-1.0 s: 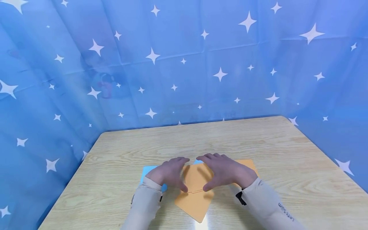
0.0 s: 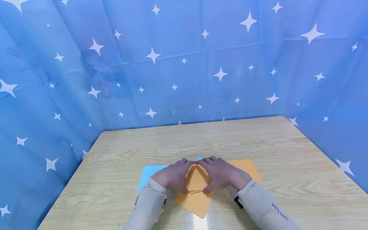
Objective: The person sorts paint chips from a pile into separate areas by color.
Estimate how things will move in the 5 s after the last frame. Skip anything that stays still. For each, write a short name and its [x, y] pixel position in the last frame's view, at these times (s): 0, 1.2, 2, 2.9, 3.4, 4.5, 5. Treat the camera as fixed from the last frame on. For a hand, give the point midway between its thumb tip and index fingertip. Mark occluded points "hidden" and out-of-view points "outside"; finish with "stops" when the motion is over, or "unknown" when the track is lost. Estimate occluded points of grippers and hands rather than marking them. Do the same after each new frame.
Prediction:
orange paint chip: [196, 178] [200, 160] [235, 160] [245, 174] [245, 174] [237, 172] [237, 172]
orange paint chip: [195, 192] [195, 192] [195, 192] [195, 192] [195, 192] [195, 192] [193, 181]
left hand: [197, 180] [198, 159] [227, 161] [243, 176] [241, 175] [190, 172] [200, 179]
right hand: [204, 177] [207, 160] [236, 160] [251, 176] [249, 175] [211, 174] [207, 178]

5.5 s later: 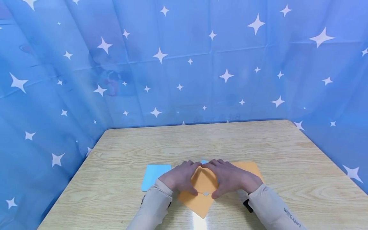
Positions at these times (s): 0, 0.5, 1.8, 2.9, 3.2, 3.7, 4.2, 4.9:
orange paint chip: [204, 180] [204, 181] [204, 169] [223, 159] [241, 164] [259, 171] [261, 176] [249, 173]
left hand: [204, 180] [206, 181] [203, 168] [221, 158] [239, 163] [255, 173] [255, 181] [237, 168]
right hand: [211, 182] [211, 181] [212, 169] [230, 160] [247, 167] [262, 176] [263, 184] [248, 173]

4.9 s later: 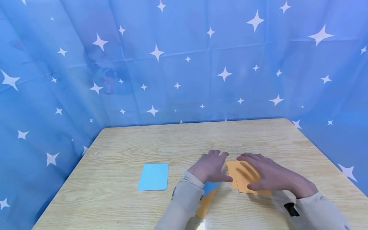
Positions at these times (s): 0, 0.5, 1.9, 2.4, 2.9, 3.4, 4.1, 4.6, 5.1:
blue paint chip: [209, 186] [209, 186] [202, 181] [202, 181] [203, 180] [203, 181] [204, 181] [203, 168] [202, 158]
left hand: [235, 167] [201, 165] [205, 177] [205, 179] [205, 179] [206, 179] [206, 178] [205, 164] [203, 156]
right hand: [246, 173] [219, 171] [208, 177] [209, 179] [210, 179] [211, 180] [212, 180] [213, 168] [213, 159]

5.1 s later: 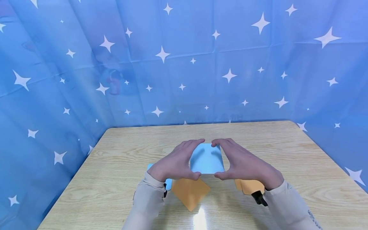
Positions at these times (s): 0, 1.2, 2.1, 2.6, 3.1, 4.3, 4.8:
blue paint chip: [207, 159] [163, 162] [150, 176] [151, 179] [166, 183] stops
orange paint chip: [191, 191] [191, 191] [191, 191] [191, 191] [191, 191] [201, 191] [207, 192]
left hand: [208, 156] [169, 161] [157, 176] [158, 181] [168, 176] [201, 184] [208, 187]
right hand: [218, 160] [178, 161] [163, 176] [165, 181] [174, 170] [201, 180] [207, 184]

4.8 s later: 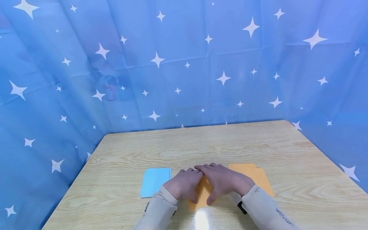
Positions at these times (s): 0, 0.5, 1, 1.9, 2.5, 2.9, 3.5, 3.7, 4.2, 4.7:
orange paint chip: [202, 191] [207, 189] [209, 189] [210, 189] [207, 184] [204, 170] [204, 158] [208, 157] [231, 156] [245, 154]
left hand: [206, 188] [211, 189] [212, 191] [211, 192] [210, 185] [204, 170] [203, 160] [207, 159] [230, 158] [244, 156]
right hand: [204, 185] [211, 186] [211, 187] [214, 192] [213, 185] [211, 170] [211, 159] [216, 157] [237, 155] [251, 155]

